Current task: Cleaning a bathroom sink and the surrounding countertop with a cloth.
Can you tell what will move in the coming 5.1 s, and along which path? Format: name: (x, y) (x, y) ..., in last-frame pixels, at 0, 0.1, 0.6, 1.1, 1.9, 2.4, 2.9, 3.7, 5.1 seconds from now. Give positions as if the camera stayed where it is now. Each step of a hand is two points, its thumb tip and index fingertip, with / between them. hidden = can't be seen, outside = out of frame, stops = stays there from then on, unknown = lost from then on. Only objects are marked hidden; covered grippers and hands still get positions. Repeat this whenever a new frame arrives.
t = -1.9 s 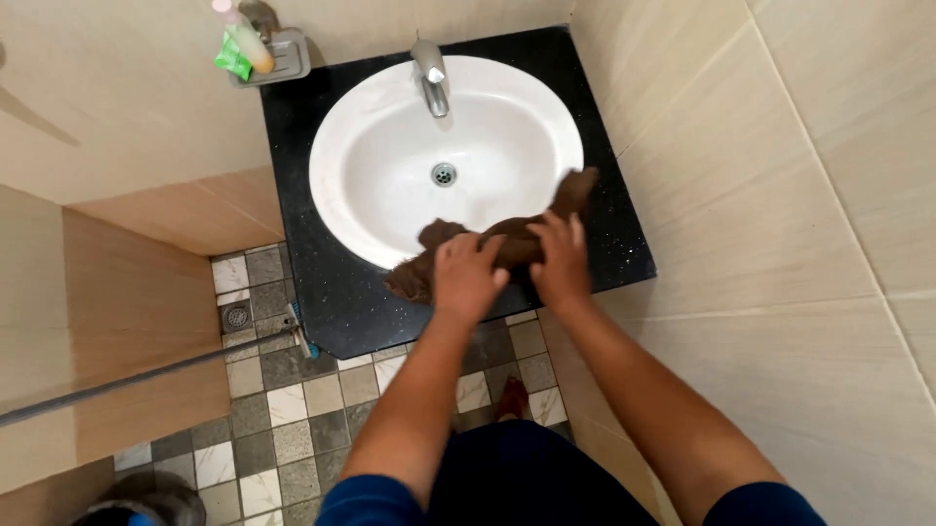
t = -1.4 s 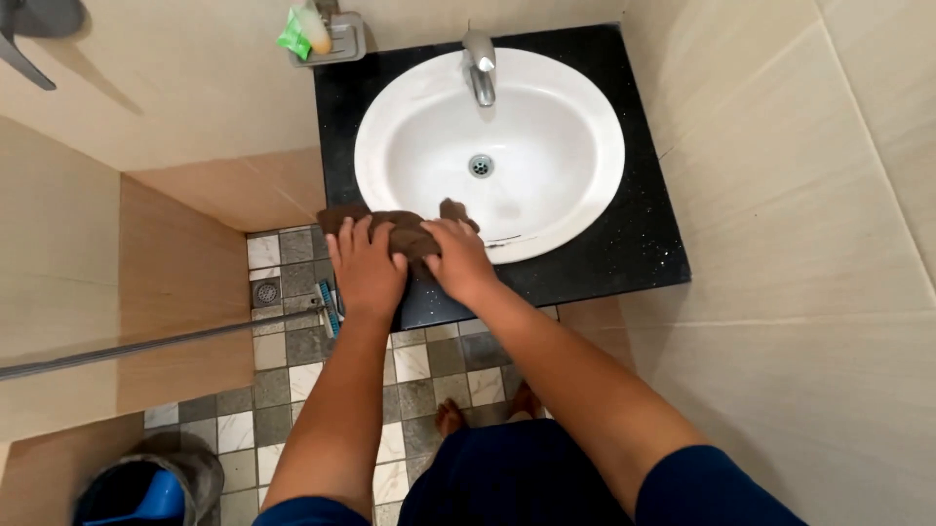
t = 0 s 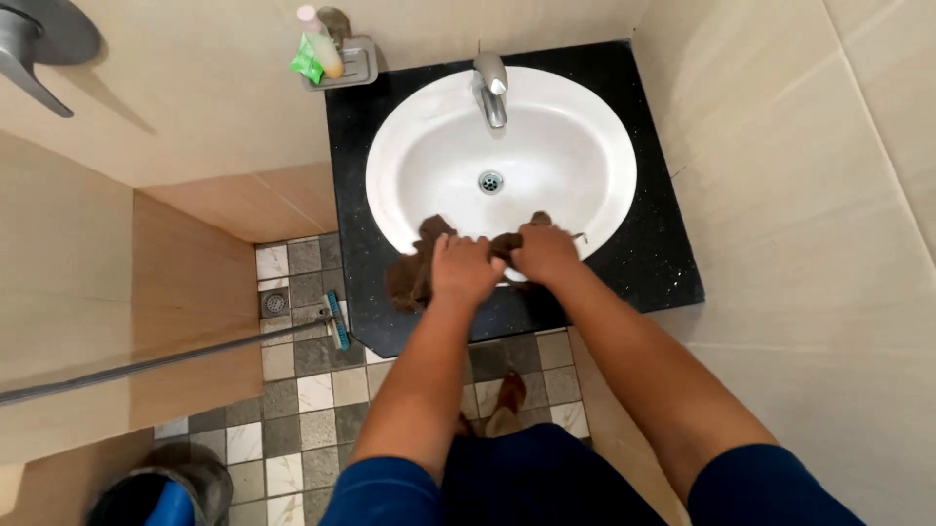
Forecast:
brown cloth: (465, 254) (455, 252) (442, 250) (512, 247) (482, 238) (453, 232) (525, 241) (405, 212) (444, 246)
left hand: (497, 259)/(484, 254) (479, 258)/(465, 250) (472, 248)/(457, 243) (558, 241)/(547, 237) (477, 244)/(468, 234) (450, 241)/(442, 230) (548, 240)/(548, 241) (421, 237)/(411, 223) (505, 271)/(492, 248)
right hand: (514, 254)/(521, 247) (497, 254)/(502, 245) (484, 249)/(493, 232) (580, 221)/(580, 216) (496, 251)/(503, 237) (470, 252)/(470, 237) (559, 222)/(569, 218) (431, 238)/(443, 228) (524, 277)/(519, 250)

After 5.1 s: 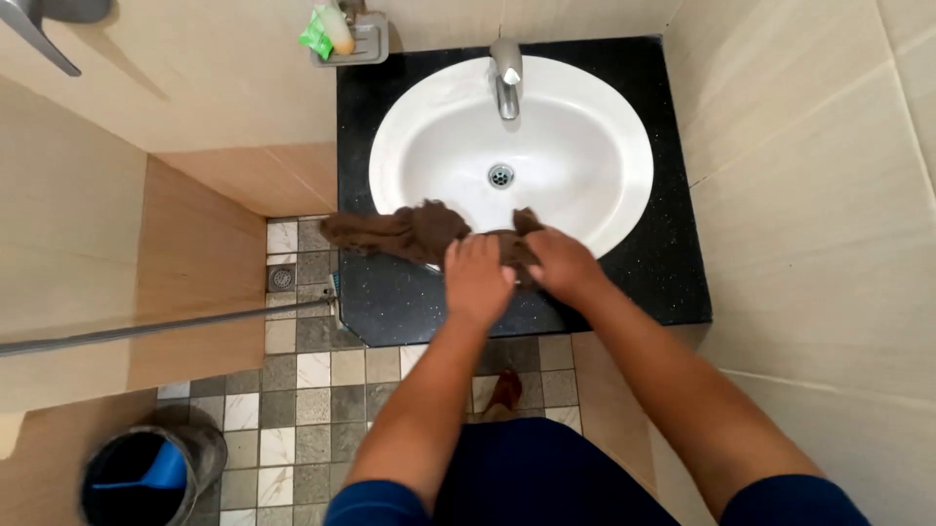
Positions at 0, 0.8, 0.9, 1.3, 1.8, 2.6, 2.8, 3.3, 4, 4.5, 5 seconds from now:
brown cloth: (446, 237) (505, 249) (489, 250) (439, 253) (484, 294) (441, 281) (443, 279) (521, 273) (585, 266) (449, 285) (447, 270)
left hand: (505, 267)/(494, 242) (508, 283)/(499, 266) (484, 288)/(477, 268) (432, 294)/(428, 269) (517, 370)/(501, 340) (422, 331)/(406, 281) (435, 332)/(418, 281) (527, 320)/(513, 269) (567, 303)/(575, 250) (433, 320)/(432, 278) (457, 299)/(434, 262)
right hand: (525, 274)/(523, 246) (535, 279)/(542, 250) (511, 288)/(518, 258) (467, 297)/(460, 260) (550, 352)/(536, 325) (438, 335)/(437, 298) (453, 337)/(448, 297) (547, 312)/(549, 270) (608, 274)/(613, 241) (460, 318)/(464, 279) (462, 301)/(461, 265)

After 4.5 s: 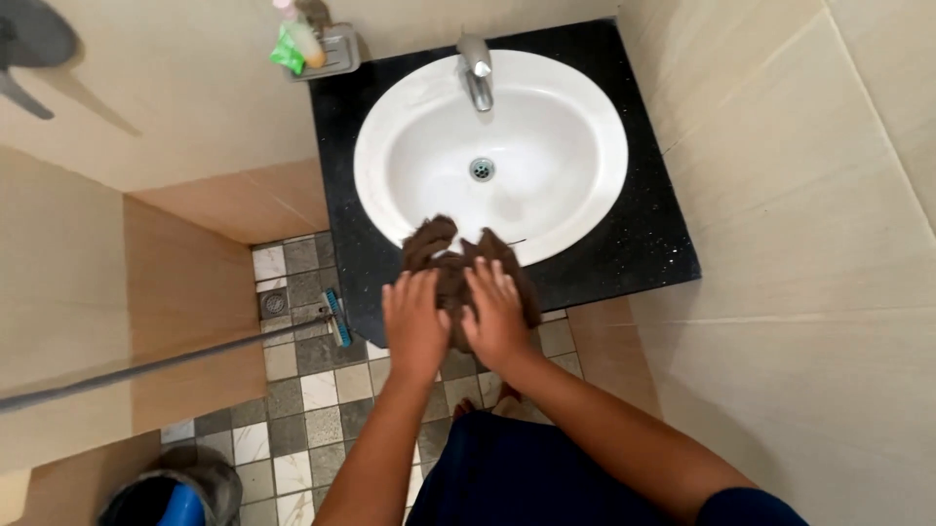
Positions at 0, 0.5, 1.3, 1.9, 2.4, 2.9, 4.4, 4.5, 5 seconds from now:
brown cloth: (455, 278) (450, 263) (589, 254) (612, 240) (605, 242) (470, 288) (617, 248) (596, 252) (435, 281)
left hand: (443, 314)/(436, 272) (464, 290)/(437, 256) (588, 298)/(572, 244) (614, 282)/(597, 235) (595, 279)/(583, 241) (455, 317)/(442, 283) (607, 285)/(600, 247) (589, 292)/(582, 254) (415, 313)/(411, 281)
right hand: (470, 308)/(468, 270) (468, 292)/(464, 256) (611, 258)/(612, 220) (635, 245)/(637, 212) (627, 243)/(628, 212) (486, 318)/(486, 275) (639, 261)/(638, 227) (617, 268)/(615, 234) (449, 323)/(437, 281)

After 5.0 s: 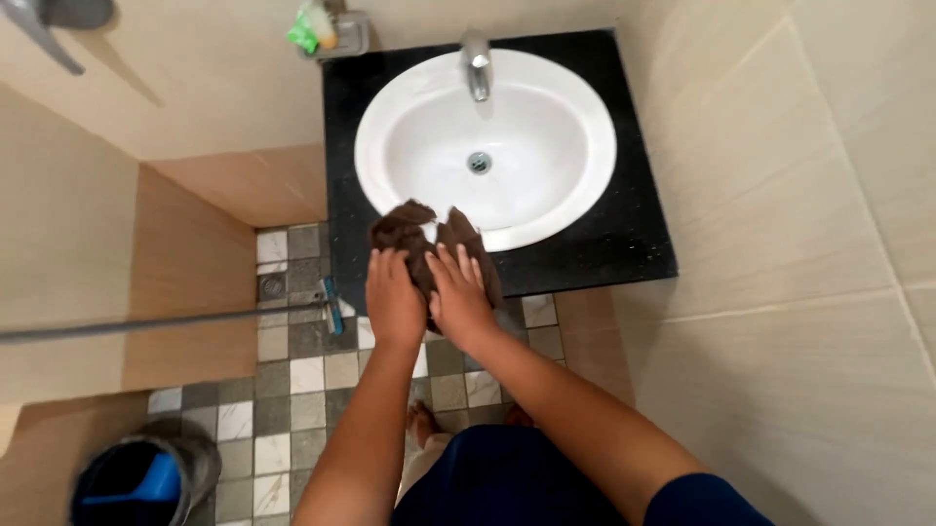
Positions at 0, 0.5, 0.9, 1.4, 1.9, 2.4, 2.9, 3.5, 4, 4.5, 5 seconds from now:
brown cloth: (427, 257) (480, 245) (519, 240) (442, 250) (454, 250) (533, 230) (484, 243) (433, 249) (522, 232) (559, 237) (459, 257)
left hand: (406, 285)/(405, 255) (500, 281)/(492, 240) (532, 273)/(540, 230) (424, 269)/(435, 234) (460, 271)/(452, 231) (561, 264)/(563, 229) (483, 280)/(490, 252) (435, 283)/(425, 248) (547, 266)/(547, 227) (540, 267)/(551, 245) (440, 285)/(439, 252)
right hand: (436, 298)/(429, 257) (531, 255)/(515, 227) (569, 252)/(567, 214) (454, 283)/(449, 234) (486, 281)/(478, 235) (576, 267)/(581, 224) (508, 274)/(498, 239) (458, 281)/(439, 246) (576, 249)/(563, 220) (581, 261)/(575, 235) (476, 283)/(472, 248)

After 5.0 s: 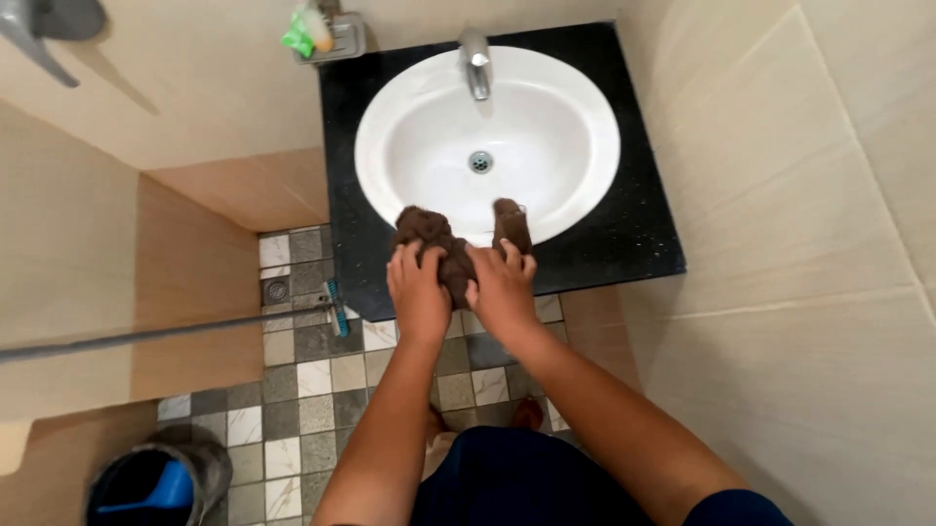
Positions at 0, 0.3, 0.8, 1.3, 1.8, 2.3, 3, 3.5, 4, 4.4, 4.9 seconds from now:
brown cloth: (458, 257) (452, 265) (482, 248) (479, 258) (494, 260) (499, 254) (615, 212) (460, 289) (489, 268) (511, 255) (545, 251)
left hand: (440, 287)/(437, 253) (460, 309)/(434, 290) (481, 288)/(474, 278) (445, 238)/(438, 226) (465, 266)/(454, 230) (500, 274)/(481, 233) (467, 408)/(472, 384) (413, 489)/(408, 477) (489, 331)/(498, 292) (543, 266)/(539, 231) (534, 269)/(530, 231)
right hand: (476, 283)/(471, 248) (473, 268)/(478, 256) (492, 234)/(498, 215) (499, 234)/(504, 200) (467, 286)/(457, 238) (496, 269)/(488, 240) (617, 207)/(634, 180) (453, 313)/(442, 281) (494, 282)/(483, 253) (519, 274)/(524, 242) (537, 273)/(540, 231)

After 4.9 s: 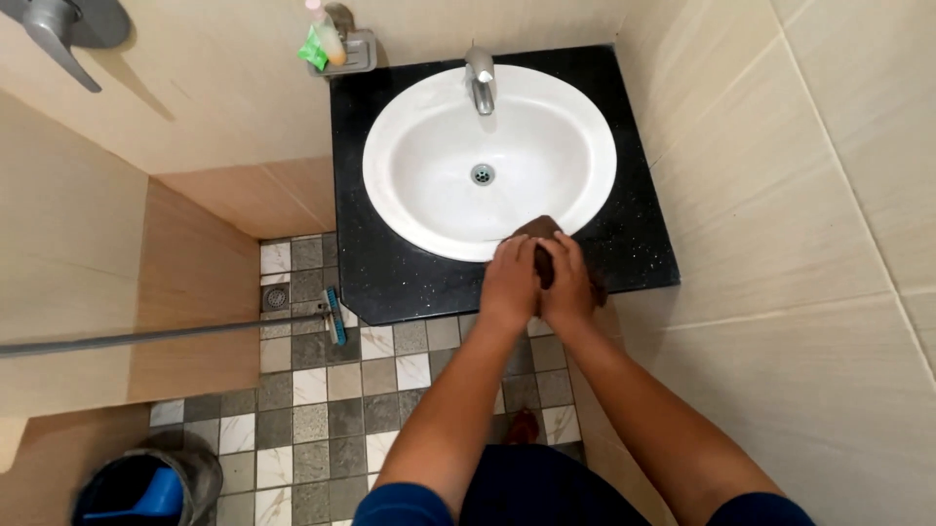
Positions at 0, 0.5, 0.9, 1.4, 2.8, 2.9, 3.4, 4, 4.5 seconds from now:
brown cloth: (544, 260) (434, 284) (419, 268) (401, 228) (417, 249) (416, 248) (385, 163) (396, 158) (404, 166)
left hand: (532, 277)/(530, 240) (405, 297)/(396, 272) (383, 268)/(375, 244) (363, 213)/(355, 195) (387, 256)/(375, 239) (384, 247)/(372, 231) (375, 165)/(368, 153) (382, 124)/(377, 108) (372, 100)/(363, 89)
right hand: (536, 281)/(541, 241) (409, 297)/(400, 262) (383, 264)/(378, 236) (363, 209)/(358, 183) (384, 247)/(378, 227) (382, 241)/(376, 220) (381, 166)/(380, 146) (384, 107)/(387, 111) (388, 103)/(393, 97)

